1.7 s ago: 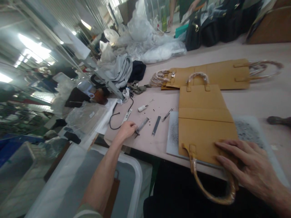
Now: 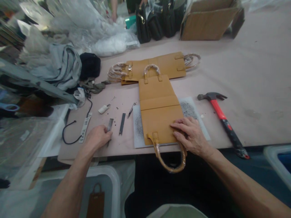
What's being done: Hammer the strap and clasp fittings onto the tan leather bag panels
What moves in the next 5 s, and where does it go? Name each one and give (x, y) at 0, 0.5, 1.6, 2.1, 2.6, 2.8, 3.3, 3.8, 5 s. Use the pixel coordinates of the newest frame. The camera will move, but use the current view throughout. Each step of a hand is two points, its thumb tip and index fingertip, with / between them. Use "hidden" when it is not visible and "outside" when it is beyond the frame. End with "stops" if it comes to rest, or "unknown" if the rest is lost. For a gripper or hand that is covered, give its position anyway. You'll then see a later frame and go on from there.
flat dark steel punch: (122, 124) (122, 124) (123, 120) (125, 122) (146, 122) (150, 123) (152, 124) (152, 129) (156, 130)
left hand: (110, 131)/(107, 135) (148, 138)/(151, 138) (124, 124)/(121, 127) (128, 124)/(126, 120) (153, 126)/(147, 122) (158, 125)/(151, 123) (160, 127)/(158, 122) (160, 132)/(159, 130) (164, 132)/(164, 132)
right hand: (175, 131)/(171, 127) (179, 133)/(174, 132) stops

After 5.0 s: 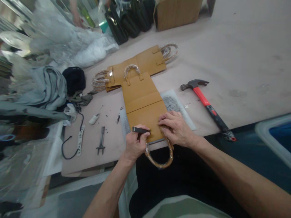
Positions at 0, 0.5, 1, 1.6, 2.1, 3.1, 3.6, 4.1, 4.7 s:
red and black claw hammer: (207, 105) (206, 104) (210, 106) (202, 137) (205, 128) (208, 110) stops
flat dark steel punch: (141, 130) (143, 131) (144, 129) (145, 128) (146, 130) (142, 133) (145, 143) (140, 134) (145, 132)
left hand: (147, 132)/(148, 131) (148, 133)/(149, 131) (149, 133)/(149, 133) (149, 133)/(149, 133) (149, 133)/(150, 134) (147, 134)/(148, 132) (148, 138)/(151, 134) (146, 135)/(147, 131) (150, 132)/(152, 130)
right hand: (162, 128)/(158, 127) (202, 110)/(205, 104) (202, 101)/(204, 107) (200, 147)/(213, 157) (200, 133)/(213, 143) (164, 125)/(161, 124) (160, 130)/(161, 123) stops

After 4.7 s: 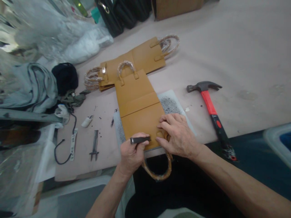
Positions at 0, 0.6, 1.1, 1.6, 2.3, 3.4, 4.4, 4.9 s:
red and black claw hammer: (212, 114) (212, 114) (213, 114) (220, 122) (211, 180) (214, 113) stops
flat dark steel punch: (140, 140) (141, 137) (143, 135) (145, 134) (147, 133) (145, 135) (115, 136) (104, 136)
thin round hole punch: (113, 119) (113, 119) (113, 119) (113, 119) (113, 119) (113, 119) (113, 114) (103, 114)
left hand: (146, 140)/(148, 138) (146, 138)/(148, 137) (147, 139)/(149, 137) (147, 139)/(150, 138) (148, 139)/(150, 138) (149, 139)/(150, 137) (110, 120)/(112, 120) (109, 115)/(107, 112)
right hand: (157, 138)/(158, 129) (167, 132)/(165, 126) (213, 116)/(220, 109) (207, 103)/(212, 109) unknown

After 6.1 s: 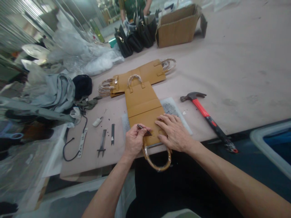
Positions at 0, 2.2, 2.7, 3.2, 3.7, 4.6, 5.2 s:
red and black claw hammer: (206, 116) (180, 137) (205, 115) (203, 117) stops
thin round hole punch: (143, 130) (152, 130) (151, 131) (154, 138) (120, 133) (117, 137) (117, 137)
left hand: (146, 127)/(146, 129) (151, 134)/(155, 136) (152, 135)/(154, 136) (154, 138)/(158, 139) (118, 137)/(117, 134) (141, 143)/(145, 142) (143, 141)/(145, 139)
right hand: (160, 134)/(155, 123) (181, 138)/(192, 148) (199, 113)/(199, 116) (169, 131)/(162, 128) (169, 131)/(165, 131) (168, 131)/(164, 131) (155, 136)/(153, 131)

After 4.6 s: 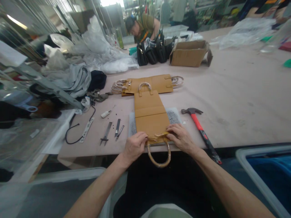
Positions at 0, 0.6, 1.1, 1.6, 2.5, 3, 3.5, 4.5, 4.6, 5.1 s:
two-pronged metal punch: (107, 133) (107, 133) (107, 133) (107, 131) (128, 129) (128, 129) (129, 130) stops
left hand: (145, 138)/(148, 139) (146, 138)/(148, 136) (109, 131)/(111, 130) (108, 136)/(104, 138) (134, 132)/(135, 129) (134, 133)/(135, 130) (135, 134)/(136, 131) stops
right hand: (169, 133)/(166, 133) (157, 135)/(156, 131) (151, 133)/(151, 133) stops

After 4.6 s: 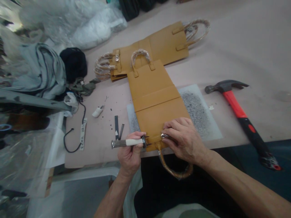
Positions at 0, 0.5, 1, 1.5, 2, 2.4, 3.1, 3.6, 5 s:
red and black claw hammer: (242, 116) (242, 116) (242, 116) (242, 116) (242, 117) (249, 127) hidden hidden (253, 120)
two-pronged metal punch: (130, 142) (131, 142) (136, 142) (135, 138) (139, 141) (143, 140) (146, 139) (147, 138) (130, 138)
tan leather bag panel with handles and straps: (157, 105) (157, 105) (157, 105) (158, 108) (155, 111) (155, 111) (155, 111) (155, 111) (158, 108)
left hand: (141, 143)/(140, 139) (142, 144)/(141, 139) (146, 143)/(147, 140) (144, 141)/(146, 139) (146, 144)/(148, 141) (147, 144)/(150, 142) (148, 144)/(153, 140) (148, 143)/(153, 140) (142, 141)/(145, 138)
right hand: (163, 137)/(163, 136) (163, 137)/(163, 136) (163, 137)/(163, 135) (164, 142)/(161, 134) (236, 120)/(241, 112) (237, 123)/(244, 123) unknown

